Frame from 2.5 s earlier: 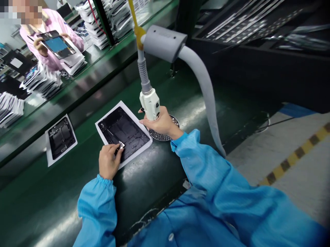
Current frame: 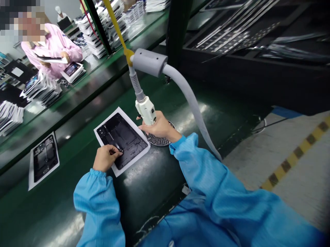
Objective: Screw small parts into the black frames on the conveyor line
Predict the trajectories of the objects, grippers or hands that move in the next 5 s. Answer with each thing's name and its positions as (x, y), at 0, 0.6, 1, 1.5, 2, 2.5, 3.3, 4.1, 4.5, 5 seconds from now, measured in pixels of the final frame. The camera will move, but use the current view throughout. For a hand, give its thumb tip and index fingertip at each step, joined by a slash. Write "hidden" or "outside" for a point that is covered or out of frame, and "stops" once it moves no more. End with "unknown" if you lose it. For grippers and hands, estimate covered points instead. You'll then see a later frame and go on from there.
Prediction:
white electric screwdriver: (147, 113) (147, 113) (152, 111) (153, 111) (141, 129) (135, 136) (137, 127) (154, 110) (151, 113) (158, 109)
small silver metal bracket: (119, 150) (120, 150) (131, 155) (133, 157) stops
left hand: (121, 153)/(119, 154) (122, 151)/(120, 154) (133, 152)/(132, 155) (135, 153)/(129, 159) (136, 154)/(130, 159) (135, 155)/(132, 158) (137, 153)/(132, 159) (122, 162)/(120, 162) (123, 161)/(119, 161) (122, 159)/(120, 159)
right hand: (139, 127)/(140, 124) (138, 127)/(139, 123) (138, 129)/(139, 120) (138, 130)/(140, 121) (124, 147)/(129, 145) (123, 152)/(126, 148) (122, 148)/(124, 135) (136, 130)/(139, 120) stops

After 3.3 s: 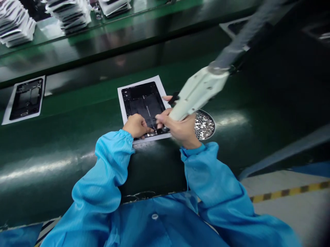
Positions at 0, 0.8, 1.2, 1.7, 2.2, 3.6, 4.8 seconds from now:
white electric screwdriver: (193, 98) (224, 87) (215, 90) (242, 87) (172, 108) (199, 98) (176, 113)
left hand: (154, 130)/(147, 133) (135, 131)/(134, 130) (137, 131)/(133, 129) (136, 129)/(135, 128) (137, 128)/(136, 128) (124, 114)/(120, 119) (131, 118)/(126, 122)
right hand: (157, 115)/(163, 102) (179, 103)/(190, 93) (176, 105)/(185, 96) (181, 104)/(192, 93) (140, 123)/(146, 122) (160, 112)/(166, 102) (147, 123)/(152, 123)

